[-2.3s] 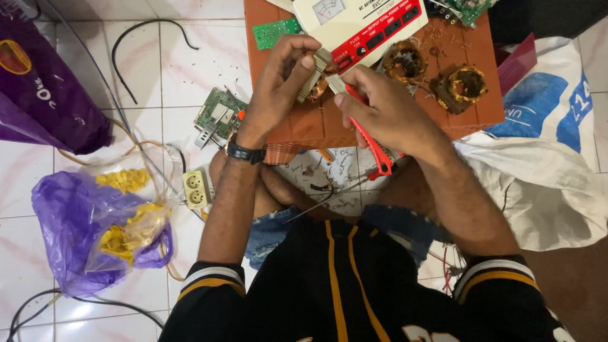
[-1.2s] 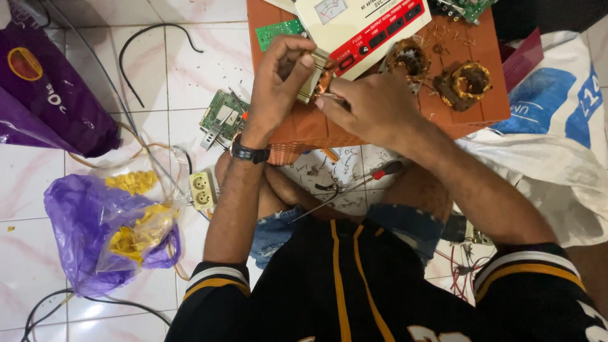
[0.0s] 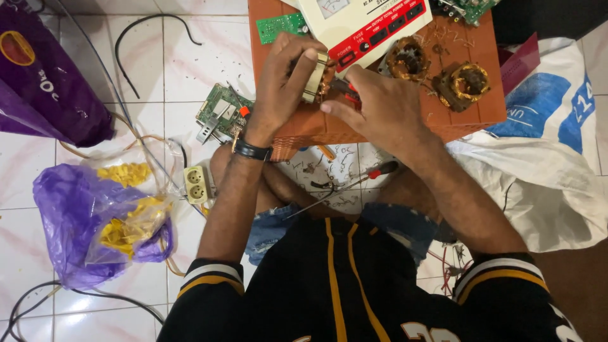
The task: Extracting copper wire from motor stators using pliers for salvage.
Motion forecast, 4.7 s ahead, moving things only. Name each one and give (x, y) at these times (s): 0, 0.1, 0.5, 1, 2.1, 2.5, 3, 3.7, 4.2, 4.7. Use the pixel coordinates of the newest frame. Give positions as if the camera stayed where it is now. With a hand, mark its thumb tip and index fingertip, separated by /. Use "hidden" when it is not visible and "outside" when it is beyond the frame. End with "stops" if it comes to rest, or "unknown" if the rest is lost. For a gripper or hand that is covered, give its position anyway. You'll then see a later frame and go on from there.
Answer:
red utility knife: (353, 94) (353, 96) (358, 97) (356, 90) (362, 90) (366, 82) (362, 87) (350, 82) (362, 88) (352, 118)
left hand: (313, 53)/(325, 49) (318, 54)/(326, 54) (317, 56)/(316, 60) (311, 55)/(306, 63) (307, 52)/(307, 63) (310, 53)/(311, 61) (307, 56)/(317, 57) stops
right hand: (325, 107)/(349, 80) (323, 107)/(349, 81) (327, 110)/(355, 77) (319, 106)/(355, 73) (327, 103)/(361, 78) (340, 82)/(350, 80) (337, 67)/(335, 68) (322, 74)/(335, 78) (339, 75)/(346, 81) (329, 105)/(334, 100)

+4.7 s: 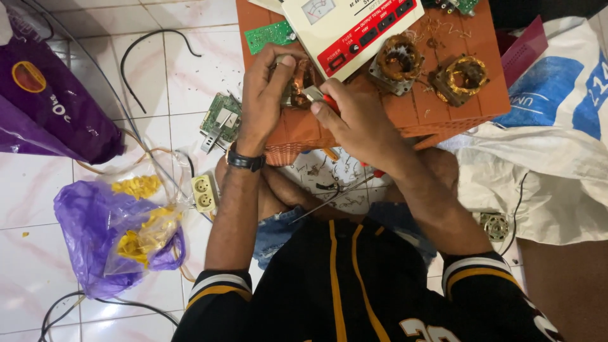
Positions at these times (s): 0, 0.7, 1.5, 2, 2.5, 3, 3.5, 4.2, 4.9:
red utility knife: (340, 119) (337, 132) (336, 131) (336, 132) (339, 134) (344, 114) (343, 114) (338, 113) (335, 94)
right hand: (315, 107)/(321, 102) (317, 106)/(317, 105) (317, 102)/(317, 105) (315, 106)/(317, 108) (316, 103)/(317, 110) (342, 112)/(325, 71) (337, 108)/(328, 79) (304, 120)/(328, 86) (304, 117)/(334, 83)

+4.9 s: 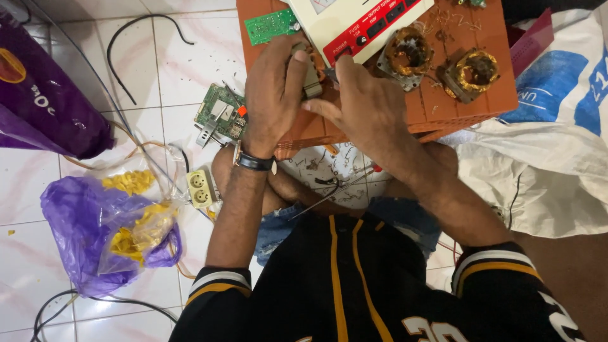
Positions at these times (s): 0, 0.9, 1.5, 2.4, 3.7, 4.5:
red utility knife: (340, 85) (338, 89) (342, 81) (339, 90) (362, 83) (358, 69)
right hand: (307, 109)/(340, 73) (306, 107)/(339, 72) (304, 106)/(342, 69) (309, 106)/(339, 72) (335, 78)/(339, 80) (340, 74)/(361, 80)

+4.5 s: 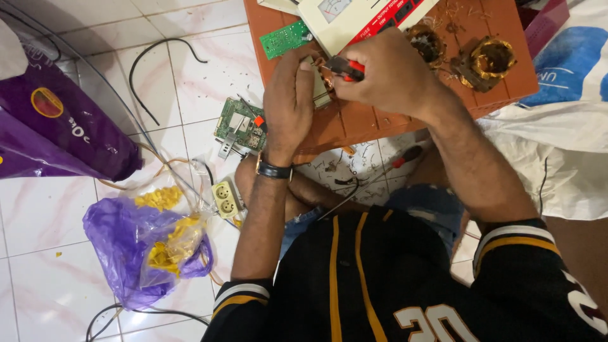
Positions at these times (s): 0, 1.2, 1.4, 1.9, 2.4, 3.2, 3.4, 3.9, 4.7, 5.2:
small motor stator with copper windings: (320, 80) (312, 91) stops
red utility knife: (359, 73) (360, 105) (360, 104) (367, 113) (366, 109) (350, 97) (359, 103) (361, 103) (371, 109) (356, 144)
left hand: (305, 67)/(314, 52) (298, 79)/(321, 63) (299, 78)/(321, 64) (296, 78)/(320, 64) (299, 76)/(323, 65) stops
right hand: (342, 80)/(363, 84) (331, 107)/(330, 100) (327, 108)/(333, 98) (329, 118)/(337, 103) (334, 111)/(337, 107) (334, 96)/(338, 93) (338, 102)/(339, 100) (337, 107)/(341, 107) (336, 104)/(343, 88) (340, 121)/(341, 96)

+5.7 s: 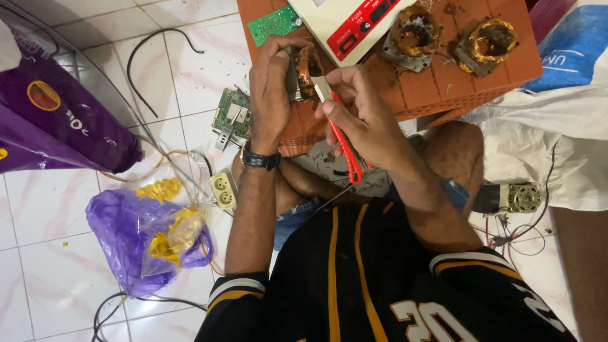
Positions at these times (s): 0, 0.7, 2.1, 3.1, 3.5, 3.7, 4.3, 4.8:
red utility knife: (342, 131) (352, 133) (349, 119) (351, 124) (359, 130) (359, 127) (334, 98) (336, 90)
left hand: (280, 56)/(307, 46) (286, 62)/(311, 50) (287, 63)/(311, 52) (286, 64)/(308, 51) (285, 64)/(307, 53) (284, 64)/(306, 53) (287, 64)/(307, 49) (291, 63)/(304, 46)
right hand: (326, 106)/(328, 81) (335, 102)/(332, 90) (334, 103)/(329, 81) (341, 124)/(326, 82) (348, 127)/(330, 105) (347, 121)/(334, 110) (300, 117)/(331, 76) (300, 111)/(330, 77)

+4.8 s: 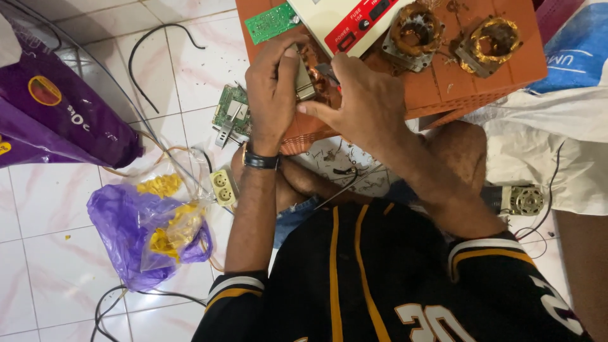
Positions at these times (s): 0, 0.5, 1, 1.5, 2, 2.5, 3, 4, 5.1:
small motor stator with copper windings: (307, 74) (304, 72) (303, 71) (301, 72) (301, 78) (298, 77) (298, 79) (301, 80) (299, 96)
red utility knife: (337, 85) (357, 81) (368, 63) (372, 65) (355, 59) (344, 75) (342, 72) (345, 91) (350, 120)
left hand: (291, 56)/(305, 39) (288, 55)/(304, 40) (287, 53)/(306, 37) (285, 54)/(306, 41) (280, 62)/(305, 48) (284, 64)/(307, 48) (283, 65)/(307, 48) (285, 65)/(310, 50) (309, 103)/(303, 84)
right hand: (300, 105)/(331, 71) (304, 105)/(340, 71) (302, 102)/(345, 65) (303, 104)/(349, 66) (308, 112)/(345, 58) (302, 109)/(337, 72) (312, 73)/(338, 81) (315, 85)/(320, 86) (325, 99)/(325, 100)

